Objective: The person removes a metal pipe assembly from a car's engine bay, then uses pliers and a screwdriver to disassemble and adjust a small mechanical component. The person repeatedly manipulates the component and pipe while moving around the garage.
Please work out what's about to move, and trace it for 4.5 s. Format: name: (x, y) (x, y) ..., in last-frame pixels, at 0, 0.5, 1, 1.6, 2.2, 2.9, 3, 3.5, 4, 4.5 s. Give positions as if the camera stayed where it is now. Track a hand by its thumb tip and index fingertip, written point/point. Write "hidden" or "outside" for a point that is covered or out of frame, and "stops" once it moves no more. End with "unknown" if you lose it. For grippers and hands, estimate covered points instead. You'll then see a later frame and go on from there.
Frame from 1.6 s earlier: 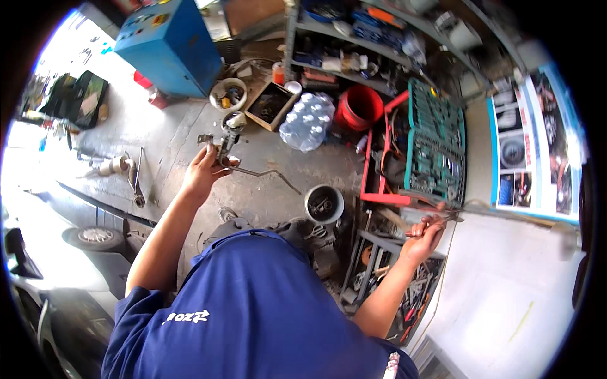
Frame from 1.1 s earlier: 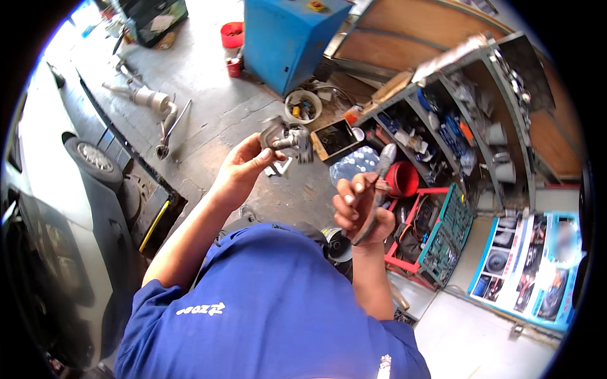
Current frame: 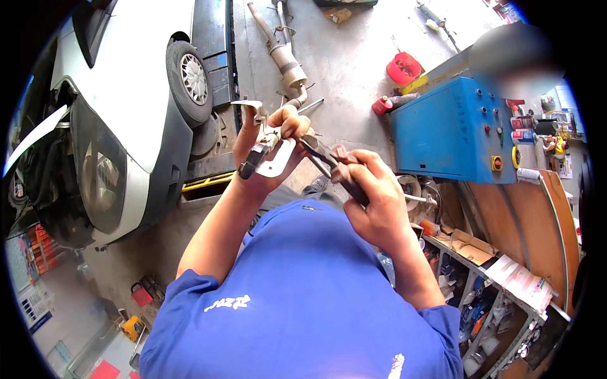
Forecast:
bent metal pipe assembly with bracket: (268, 135) (260, 63) (261, 54) (260, 61) (268, 62) (253, 55) (249, 56) (251, 47) (239, 50) (255, 52)
red-handled cutting pliers: (336, 164) (305, 93) (284, 87) (279, 99) (289, 85) (283, 69) (279, 71) (277, 77) (269, 82) (275, 85)
small black plastic sensor: (252, 161) (242, 90) (237, 77) (237, 88) (244, 90) (228, 74) (222, 74) (229, 71) (216, 68) (234, 77)
left hand: (245, 107)/(281, 134) (244, 37)/(277, 67) (255, 25)/(273, 54) (249, 32)/(279, 62) (263, 42)/(273, 59) (255, 31)/(277, 48) (252, 33)/(272, 47) (248, 29)/(272, 42) (243, 24)/(258, 45) (253, 24)/(273, 48)
right hand: (354, 199)/(345, 177) (328, 126)/(311, 96) (291, 113)/(285, 85) (278, 112)/(284, 82) (301, 92)/(292, 63) (287, 76)/(289, 55) (283, 79)/(284, 59) (288, 97)/(283, 63) (274, 105)/(282, 57) (279, 101)/(288, 57)

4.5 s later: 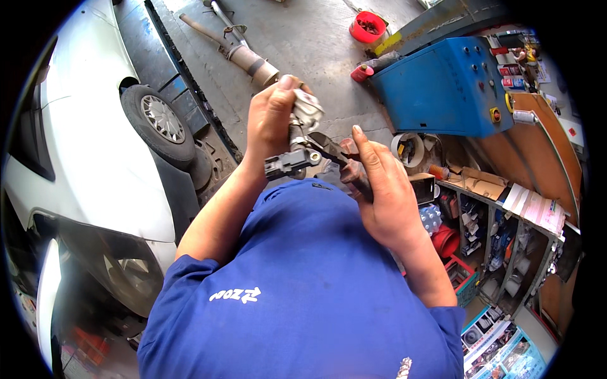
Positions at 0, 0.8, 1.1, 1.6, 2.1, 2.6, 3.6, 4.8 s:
bent metal pipe assembly with bracket: (300, 118) (295, 121) (303, 121) (306, 120) (295, 101) (328, 107) (365, 107) (265, 105)
red-handled cutting pliers: (347, 164) (338, 167) (339, 170) (337, 169) (357, 157) (359, 188) (429, 150) (317, 153)
small black plastic sensor: (288, 164) (286, 167) (292, 166) (292, 164) (292, 149) (335, 156) (395, 144) (247, 138)
left hand: (284, 78)/(312, 102) (277, 82)/(307, 107) (284, 82)/(313, 107) (289, 92)/(313, 116) (279, 75)/(300, 104) (326, 83)/(320, 120) (383, 112)/(336, 117) (250, 64)/(271, 105)
right hand: (352, 177)/(356, 128) (338, 186)/(343, 136) (338, 192)/(344, 141) (335, 184)/(342, 138) (355, 176)/(356, 135) (357, 170)/(373, 152) (393, 146)/(402, 133) (326, 183)/(321, 163)

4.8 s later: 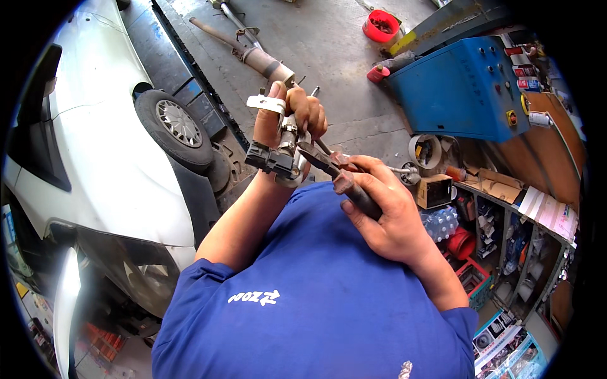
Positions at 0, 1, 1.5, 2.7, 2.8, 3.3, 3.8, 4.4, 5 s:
bent metal pipe assembly with bracket: (287, 125) (314, 135) (333, 148) (328, 106) (341, 107) (373, 94) (417, 29) outside hidden
red-handled cutting pliers: (340, 173) (357, 186) (365, 190) (386, 148) (395, 151) (410, 126) (447, 89) (488, 16) hidden
small black plastic sensor: (270, 160) (310, 175) (331, 185) (333, 153) (346, 153) (370, 121) (438, 53) (470, 9) hidden
left hand: (270, 83)/(294, 124) (295, 95)/(293, 127) (321, 107)/(304, 134) (313, 82)/(332, 108) (328, 79)/(337, 114) (381, 72)/(356, 98) (426, 39)/(406, 32) (456, 3)/outside unknown
right hand: (348, 204)/(344, 184) (365, 225)/(364, 200) (365, 218)/(374, 189) (407, 147)/(411, 134) (418, 150)/(420, 134) (427, 129)/(429, 115) (439, 97)/(432, 92) (478, 12)/(477, 9) unknown

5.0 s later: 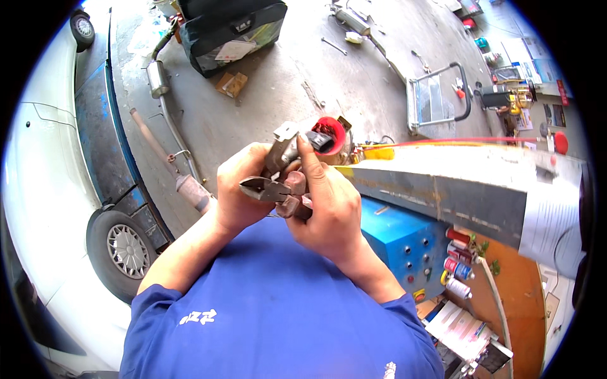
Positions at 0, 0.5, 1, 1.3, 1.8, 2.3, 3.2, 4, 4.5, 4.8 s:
bent metal pipe assembly with bracket: (282, 152) (272, 38) outside outside outside outside outside stops
red-handled cutting pliers: (291, 194) (280, 55) outside outside outside outside outside stops
small black plastic sensor: (320, 142) (303, 31) outside outside outside outside outside outside outside outside
left hand: (297, 168)/(281, 159) (273, 55)/(268, 40) outside outside outside outside outside outside stops
right hand: (291, 193)/(304, 141) (284, 57)/(285, 26) outside outside outside outside outside outside outside outside

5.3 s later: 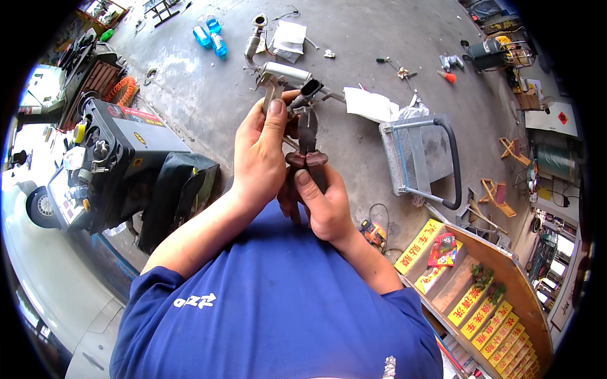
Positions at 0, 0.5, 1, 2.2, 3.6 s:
bent metal pipe assembly with bracket: (275, 99) (294, 90) (290, 98) (309, 124) (262, 124)
red-handled cutting pliers: (307, 157) (329, 156) (310, 157) (308, 137) (308, 137)
small black plastic sensor: (310, 89) (329, 82) (323, 96) (339, 148) (365, 169)
left hand: (280, 102)/(298, 97) (292, 97)/(315, 89) (288, 113)/(296, 94) (320, 130)/(316, 117) (264, 126)/(268, 119)
right hand: (300, 171)/(284, 162) (342, 167)/(310, 155) (301, 173)/(292, 170) (329, 163)/(341, 135) (366, 184)/(348, 157)

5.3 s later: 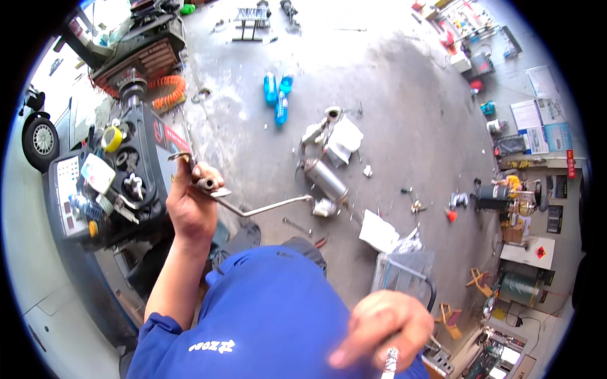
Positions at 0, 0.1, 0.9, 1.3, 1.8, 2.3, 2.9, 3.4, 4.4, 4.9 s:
bent metal pipe assembly with bracket: (206, 184) (195, 162) (215, 31) outside outside hidden hidden hidden outside outside
small black plastic sensor: hidden hidden outside (346, 27) hidden hidden outside outside outside outside
lit cigarette: (390, 365) (399, 347) outside (331, 30) hidden hidden hidden hidden hidden hidden
left hand: (177, 159)/(197, 172) (170, 139)/(190, 151) (199, 24)/(204, 25) outside unknown
right hand: (383, 350)/(373, 339) (387, 372)/(378, 350) outside (335, 25)/(333, 22) (352, 10)/(352, 10) outside outside outside outside outside

